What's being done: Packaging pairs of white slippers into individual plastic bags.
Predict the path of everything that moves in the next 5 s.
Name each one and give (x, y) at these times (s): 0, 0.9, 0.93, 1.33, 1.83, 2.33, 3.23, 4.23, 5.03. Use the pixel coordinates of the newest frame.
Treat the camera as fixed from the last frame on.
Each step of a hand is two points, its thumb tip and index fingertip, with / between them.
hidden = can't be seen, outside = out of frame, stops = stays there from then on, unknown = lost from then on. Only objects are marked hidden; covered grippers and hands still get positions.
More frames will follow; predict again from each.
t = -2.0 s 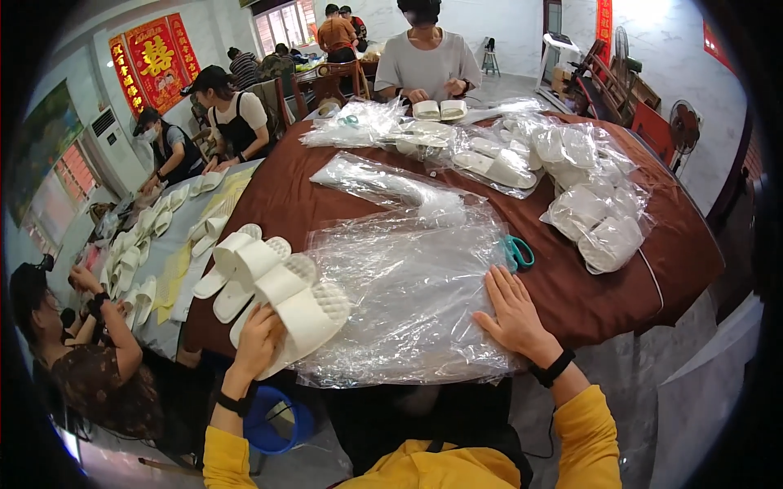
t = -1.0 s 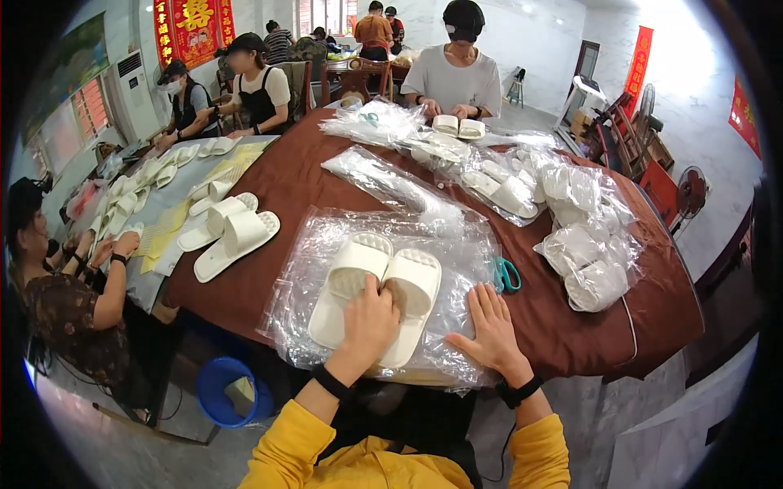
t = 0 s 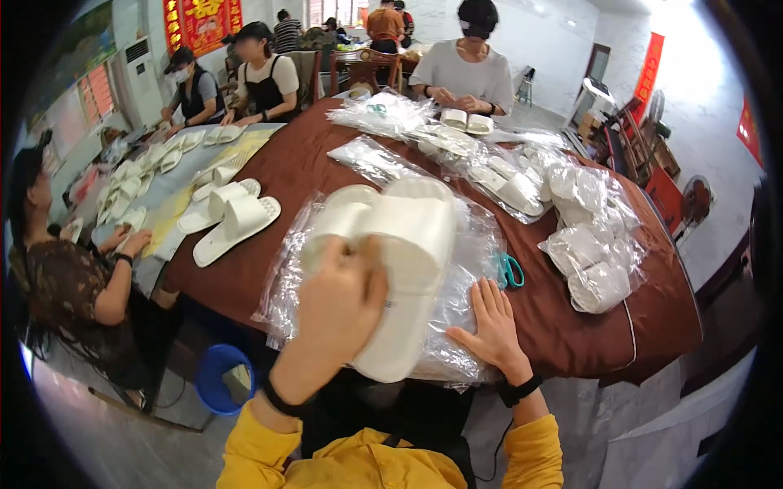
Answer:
pair of white slippers: (382, 263) (385, 294) stops
thin clear plastic tie: hidden hidden hidden hidden (478, 214) (481, 213) (528, 222) (454, 397) (405, 409)
left hand: (381, 275)/(371, 256) (404, 319)/(403, 294) (405, 318)/(405, 293) (403, 324)/(402, 297) (405, 322)/(405, 297) (415, 317)/(413, 291) (403, 317)/(401, 293) (415, 379)/(416, 366) (386, 407)/(374, 397)
right hand: (451, 332)/(480, 287) (489, 227)/(487, 218) (488, 216)/(486, 208) (496, 236)/(497, 236) (482, 222)/(483, 197) (478, 218)/(482, 217) (557, 218)/(554, 225) (505, 417)/(512, 419) (435, 407)/(422, 396)

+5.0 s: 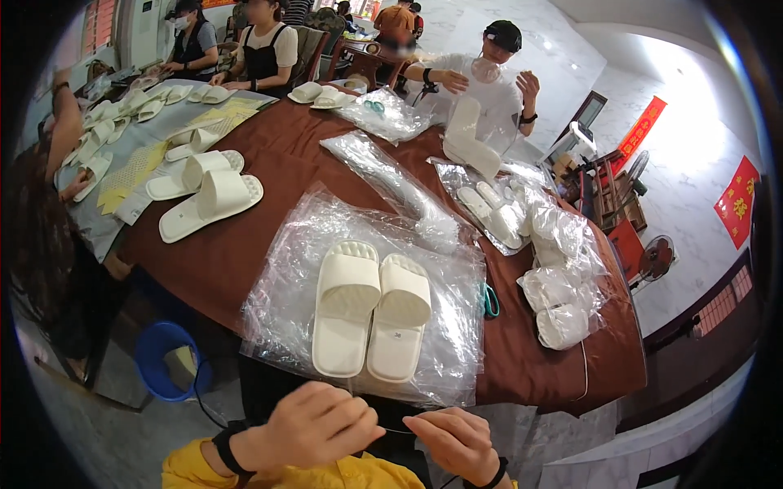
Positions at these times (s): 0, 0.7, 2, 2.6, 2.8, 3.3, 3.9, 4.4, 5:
thin clear plastic tie: (396, 430) (371, 419) (410, 305) (396, 275) (397, 268) (377, 266) (378, 277) (376, 258) (379, 255)
left hand: (379, 429)/(369, 419) (345, 411)/(338, 404) (368, 332)/(359, 333) (370, 322)/(363, 320) (370, 319)/(362, 317) (368, 319)/(360, 317) (353, 318)/(359, 304) (372, 259)/(375, 252) (372, 254)/(375, 253)
right hand: (422, 428)/(413, 418) (401, 397)/(392, 390) (461, 289)/(448, 281) (410, 261)/(412, 260) (413, 256)/(411, 256) (388, 253)/(384, 246) (385, 257)/(387, 254) (381, 260)/(384, 256) (392, 256)/(389, 247)

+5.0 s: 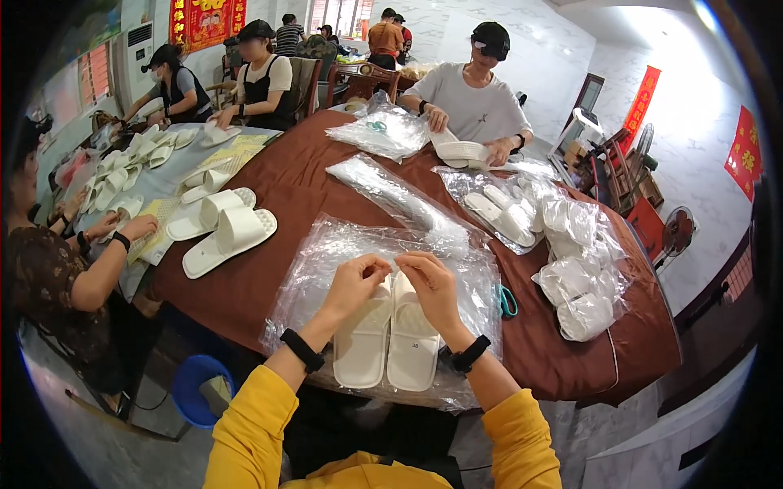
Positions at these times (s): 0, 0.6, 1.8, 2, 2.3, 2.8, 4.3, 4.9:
pair of white slippers: (576, 298) (576, 298) (576, 298) (576, 298) (576, 298) (576, 298) (546, 321) (543, 316)
clear plastic slipper bag: (579, 297) (579, 297) (579, 297) (579, 297) (579, 297) (579, 297) (551, 322) (545, 316)
left hand: (386, 270)/(389, 268) (387, 271)/(392, 272) (387, 276)/(390, 274) (380, 278)/(380, 279) (379, 276)/(379, 276) (372, 270)/(375, 263) (403, 347)/(401, 317) (405, 335)/(397, 312)
right hand: (404, 270)/(401, 261) (402, 270)/(402, 266) (399, 276)/(403, 271) (392, 275)/(395, 270) (391, 277)/(394, 272) (405, 271)/(406, 261) (588, 379)/(580, 365) (582, 351)/(585, 329)

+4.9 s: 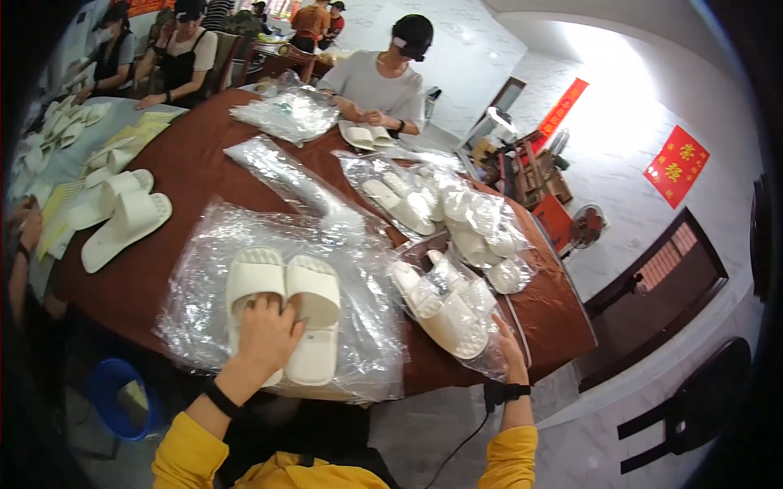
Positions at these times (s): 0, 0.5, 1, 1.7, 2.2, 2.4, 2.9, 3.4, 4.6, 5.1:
pair of white slippers: (284, 313) (284, 313) (284, 315) (253, 305) (131, 194) (110, 223) stops
pair of white slippers: (445, 303) (450, 303) (462, 289) (321, 267) (298, 288) (296, 293) (294, 299) (297, 311) (288, 314) (158, 281)
clear plastic slipper bag: (448, 303) (455, 309) (464, 294) (307, 271) (285, 295) (283, 296) (286, 302) (289, 312) (290, 314) (289, 302)
left hand: (303, 326)/(293, 302) (304, 322)/(289, 312) (301, 322)/(290, 306) (257, 281)/(255, 259) (127, 203)/(130, 189) (140, 235)/(141, 229) (216, 304)/(225, 292) (278, 332)/(290, 282) (267, 317)/(277, 299) (138, 276)/(147, 263)
right hand: (490, 337)/(491, 316) (505, 317)/(494, 314) (493, 330)/(493, 316) (387, 314)/(381, 283) (368, 325)/(367, 285) (365, 330)/(360, 287) (373, 336)/(365, 287) (363, 337)/(364, 286) (339, 323)/(349, 283) (324, 335)/(341, 287)

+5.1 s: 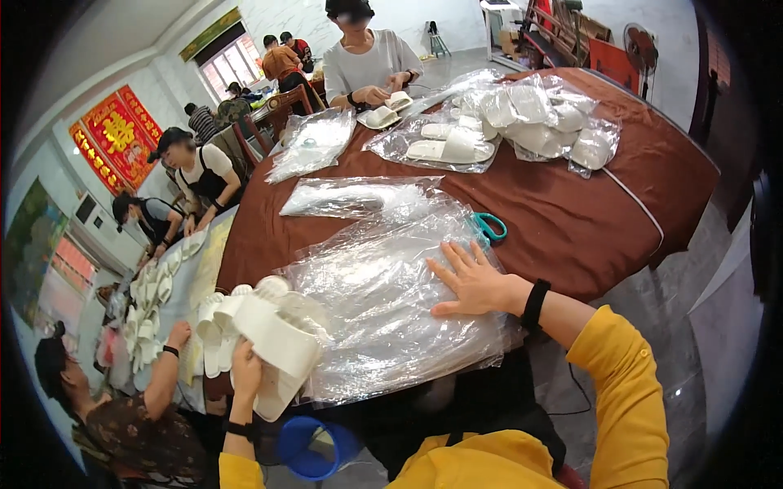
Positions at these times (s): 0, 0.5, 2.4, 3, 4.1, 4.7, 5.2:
pair of white slippers: (281, 342) (264, 327) (374, 318) stops
thin clear plastic tie: hidden hidden hidden (424, 191) (583, 92) (429, 404) (412, 404)
left hand: (263, 348)/(267, 335) (215, 366)/(218, 343) (406, 355)/(402, 332) (407, 354)/(403, 331) (406, 349)/(403, 329) (428, 407)/(431, 394) (369, 409)/(361, 404)
right hand: (434, 313)/(433, 259) (433, 312)/(431, 258) (450, 191)/(441, 187) (432, 186)/(427, 183) (631, 85)/(629, 84) (440, 453)/(446, 448) (496, 275)/(509, 257)

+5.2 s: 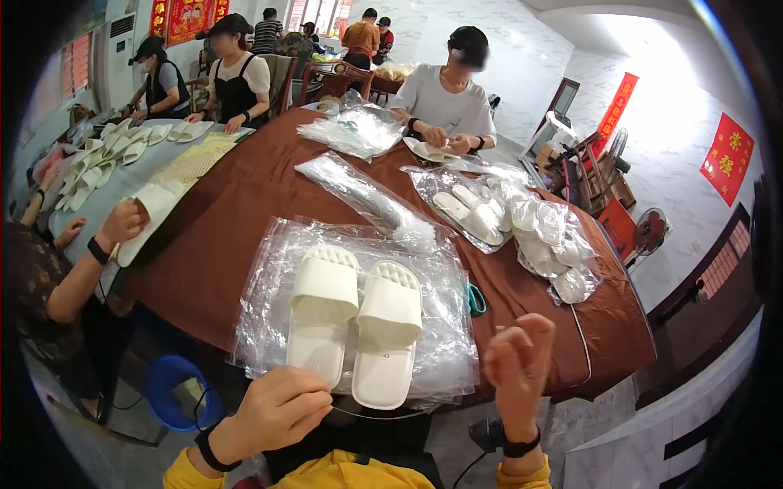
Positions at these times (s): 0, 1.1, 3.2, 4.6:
thin clear plastic tie: (379, 417) (348, 348) (343, 270) (360, 276)
left hand: (327, 406)/(327, 400) (287, 352)/(281, 349) (354, 336)/(339, 304) (361, 279)/(362, 273)
right hand: (507, 340)/(521, 332) (418, 361)/(412, 344) (341, 255)/(343, 250) (357, 277)/(355, 271)

